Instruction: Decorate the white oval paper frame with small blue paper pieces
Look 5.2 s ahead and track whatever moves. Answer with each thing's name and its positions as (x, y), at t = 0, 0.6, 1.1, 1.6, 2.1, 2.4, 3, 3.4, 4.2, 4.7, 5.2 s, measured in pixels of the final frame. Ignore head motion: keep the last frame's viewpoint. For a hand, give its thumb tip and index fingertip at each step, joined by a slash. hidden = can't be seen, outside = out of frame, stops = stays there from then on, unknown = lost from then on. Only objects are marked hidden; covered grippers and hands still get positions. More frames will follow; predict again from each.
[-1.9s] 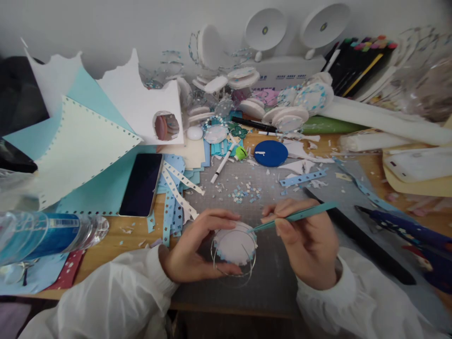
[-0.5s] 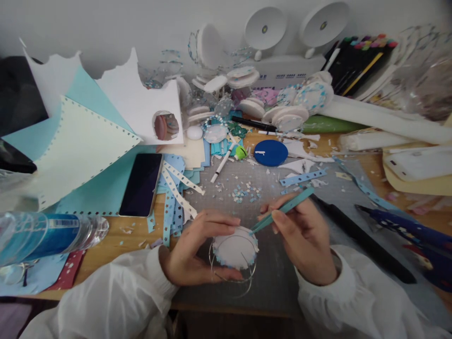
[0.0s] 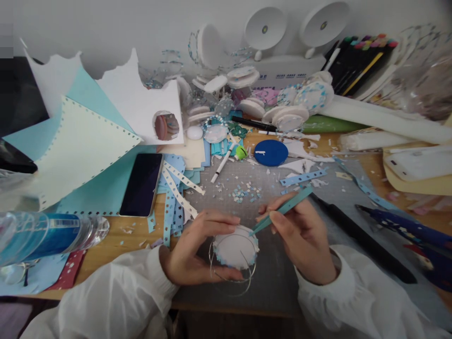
white oval paper frame with wire loops: (235, 249) (236, 248) (233, 247) (234, 248) (244, 257) (241, 255) stops
teal tweezers: (282, 210) (278, 209) (309, 185) (278, 206) (277, 206) (273, 209) (277, 204) (265, 214) (266, 215) stops
small pale blue paper piece: hidden hidden hidden hidden hidden hidden (240, 207) (231, 226) (230, 226) (232, 230) (232, 232)
left hand: (241, 284)/(237, 232) (238, 287)/(236, 220) (240, 290)/(230, 226) (239, 293)/(231, 225) (243, 289)/(256, 236) (242, 317)/(253, 231) (220, 219)/(224, 212) (231, 230)/(231, 227) (231, 228)/(229, 233) (232, 232)/(230, 237) (233, 232)/(230, 237)
right hand: (270, 212)/(269, 209) (271, 208)/(268, 207) (287, 185)/(293, 183) (258, 204)/(258, 204) (257, 204)/(259, 206) (254, 207)/(256, 208) (262, 201)/(270, 205) (252, 216)/(260, 216) (256, 217)/(263, 215) (253, 221)/(262, 219) (253, 220)/(262, 220)

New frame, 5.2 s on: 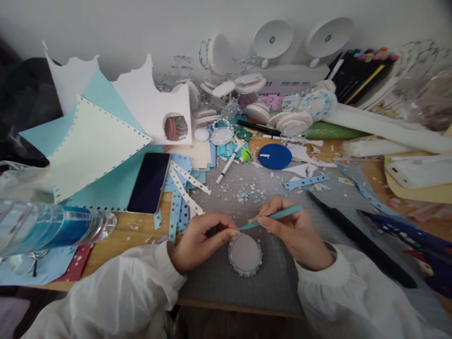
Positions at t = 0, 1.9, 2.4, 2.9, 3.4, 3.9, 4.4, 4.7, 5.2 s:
teal tweezers: (270, 218) (212, 248) (213, 246) (213, 254) (216, 256) stops
blue hot glue gun: (416, 240) (416, 240) (413, 233) (409, 222) (293, 210) (291, 213) (291, 213) (291, 213) (344, 208)
small pale blue paper piece: (238, 230) (216, 204) (219, 204) (224, 211) (232, 221) stops
left hand: (239, 230)/(236, 236) (222, 216)/(218, 232) (222, 216)/(219, 232) (227, 225)/(218, 240) (231, 238)/(211, 243) stops

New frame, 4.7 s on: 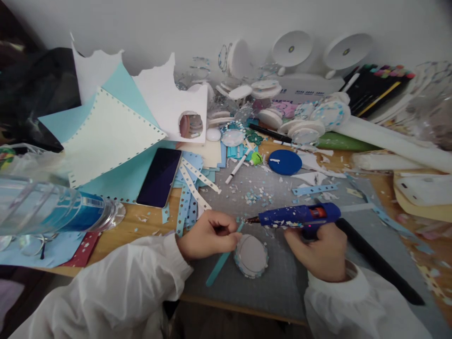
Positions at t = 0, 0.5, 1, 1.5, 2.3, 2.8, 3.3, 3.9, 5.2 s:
white oval paper frame with wire loops: (251, 256) (251, 256) (251, 256) (251, 256) (251, 256) (254, 249) stops
teal tweezers: (225, 255) (225, 255) (225, 259) (230, 254) (315, 204) (321, 216) (321, 227) (318, 227) (317, 226)
blue hot glue gun: (302, 218) (355, 218) (442, 260) (438, 252) stops
small pale blue paper piece: (243, 220) (242, 221) (242, 221) (236, 212) (272, 205) (276, 225) (276, 233) stops
left hand: (242, 237)/(222, 242) (242, 236)/(220, 241) (243, 236)/(223, 244) (239, 222)/(235, 239) (252, 305)/(261, 233) (249, 272)/(265, 232) (250, 267)/(264, 228) (250, 264)/(263, 228) (250, 269)/(263, 231)
right hand: (291, 224)/(304, 239) (322, 214)/(342, 219) (412, 249)/(451, 274) (316, 263)/(308, 256) (300, 203)/(306, 202) (310, 214)/(313, 217) (300, 226)/(305, 228) (295, 227)/(302, 229) (300, 226)/(303, 226)

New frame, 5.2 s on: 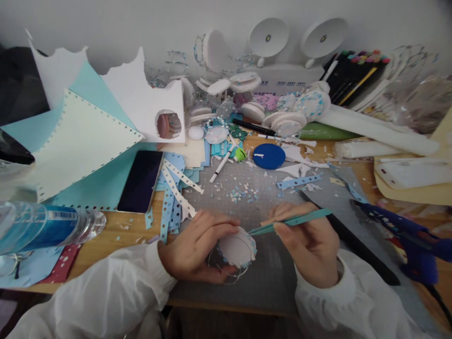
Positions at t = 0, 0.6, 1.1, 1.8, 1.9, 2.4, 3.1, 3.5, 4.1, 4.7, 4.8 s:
white oval paper frame with wire loops: (237, 249) (236, 247) (236, 246) (235, 248) (236, 248) (237, 250) (238, 254) stops
teal tweezers: (291, 222) (290, 224) (296, 239) (298, 229) (299, 222) (283, 217) (281, 217) (292, 198) (273, 209) (277, 212) (274, 214)
left hand: (233, 269)/(241, 230) (233, 267)/(240, 231) (233, 267)/(240, 227) (234, 270)/(239, 230) (236, 272)/(239, 231) (235, 272)/(240, 234) (235, 280)/(239, 236) (233, 288)/(237, 238) (235, 294)/(243, 240) (228, 247)/(234, 225) (223, 230)/(227, 218)
right hand: (276, 223)/(277, 224) (275, 228)/(275, 226) (274, 240)/(273, 235) (282, 234)/(282, 228) (284, 224)/(286, 221) (271, 218)/(272, 218) (272, 215)/(275, 216) (276, 197)/(283, 197) (257, 206)/(257, 207) (263, 212)/(274, 215) (261, 215)/(273, 217)

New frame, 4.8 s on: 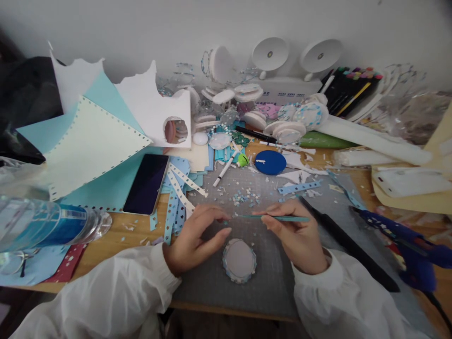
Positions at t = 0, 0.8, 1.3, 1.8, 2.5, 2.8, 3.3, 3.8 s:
teal tweezers: (276, 218) (269, 223) (275, 220) (271, 220) (268, 225) (269, 222) (279, 213) (268, 256)
small pale blue paper piece: (237, 216) (231, 226) (238, 224) (234, 223) (231, 229) (233, 227) (241, 212) (228, 213)
left hand: (227, 232)/(231, 221) (228, 229)/(229, 230) (229, 229)/(231, 229) (224, 221)/(226, 221) (227, 229)/(229, 230) (226, 227)/(229, 229) (218, 216)/(222, 217) (213, 216)/(219, 221)
right hand: (263, 218)/(275, 220) (258, 225)/(267, 224) (265, 220)/(274, 221) (262, 220)/(271, 222) (259, 226)/(267, 226) (262, 223)/(270, 224) (269, 212)/(277, 214) (252, 244)/(247, 250)

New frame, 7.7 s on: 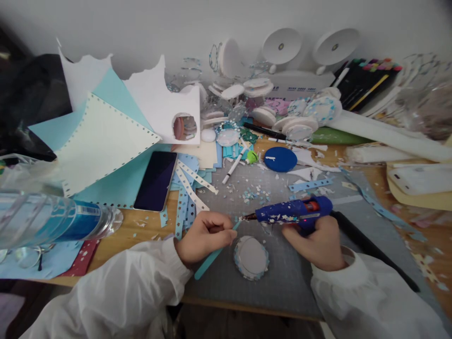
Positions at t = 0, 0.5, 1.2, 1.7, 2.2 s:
blue hot glue gun: (297, 212) (297, 212) (359, 216) (391, 234) outside
small pale blue paper piece: (240, 218) (240, 219) (239, 216) (238, 214) (236, 209)
left hand: (239, 233)/(221, 244) (238, 233)/(221, 244) (237, 229)/(225, 243) (238, 229)/(230, 244) (237, 221)/(236, 238)
right hand: (288, 220)/(298, 235) (286, 220)/(294, 231) (321, 211)/(344, 211) unknown

